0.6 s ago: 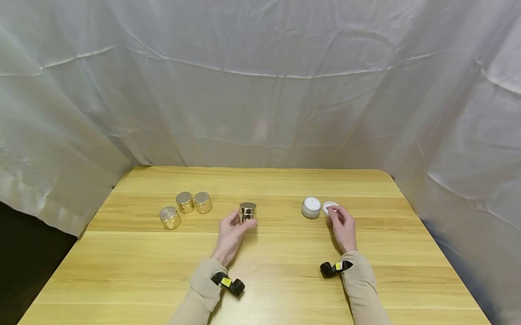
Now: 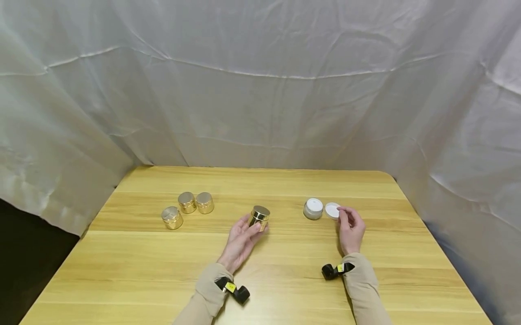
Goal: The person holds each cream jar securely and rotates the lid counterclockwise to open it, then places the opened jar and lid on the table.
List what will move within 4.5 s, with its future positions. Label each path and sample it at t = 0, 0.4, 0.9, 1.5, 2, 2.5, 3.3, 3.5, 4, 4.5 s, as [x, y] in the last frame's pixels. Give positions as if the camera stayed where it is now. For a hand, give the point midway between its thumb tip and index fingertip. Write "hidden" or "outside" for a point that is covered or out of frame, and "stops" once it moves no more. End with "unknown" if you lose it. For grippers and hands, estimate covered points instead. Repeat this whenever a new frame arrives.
small gold cream jar: [258, 219] [262, 221] [263, 222] [267, 230] stops
gold jar lid with white lining: [261, 212] [265, 213] [266, 215] [272, 223] stops
right hand: [340, 209] [340, 209] [322, 210] [273, 223] [270, 225] [269, 225] [269, 223] [272, 216] [270, 223] [271, 218]

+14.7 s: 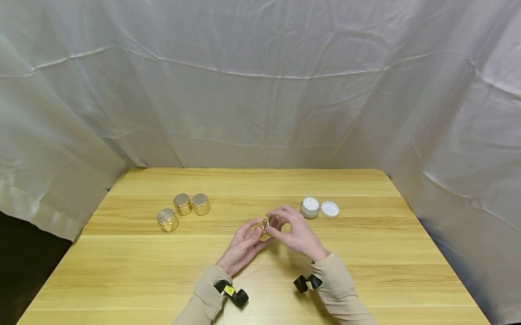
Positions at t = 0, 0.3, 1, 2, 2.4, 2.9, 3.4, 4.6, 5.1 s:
right hand: [267, 222] [266, 222] [266, 224] [267, 224] [269, 225] [270, 230] [270, 227] [277, 220] [278, 218]

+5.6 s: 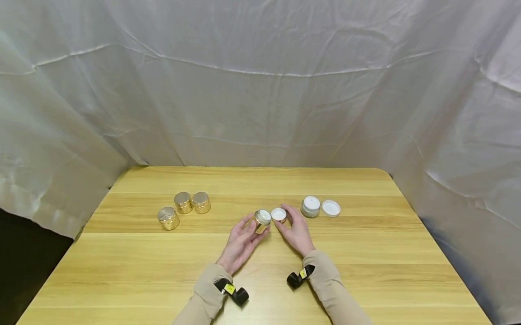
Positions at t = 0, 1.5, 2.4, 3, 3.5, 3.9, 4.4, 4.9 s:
small gold cream jar: [261, 222] [255, 223] [263, 213] [262, 207] stops
left hand: [259, 218] [262, 223] [267, 212] [266, 205] [249, 203] [211, 206] [206, 207] [205, 205]
right hand: [279, 214] [282, 220] [278, 228] stops

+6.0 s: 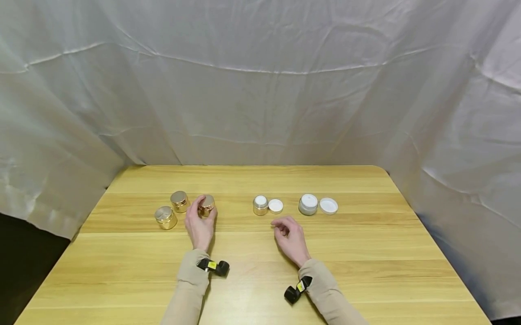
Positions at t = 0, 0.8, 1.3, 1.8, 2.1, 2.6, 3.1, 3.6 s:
small gold cream jar with lid: [207, 206] [224, 217] [236, 221] [241, 218] [245, 218] [254, 223] [261, 226] [262, 231]
left hand: [212, 202] [229, 214] [238, 218] [243, 220] [249, 222] [257, 220] [258, 222] [260, 225]

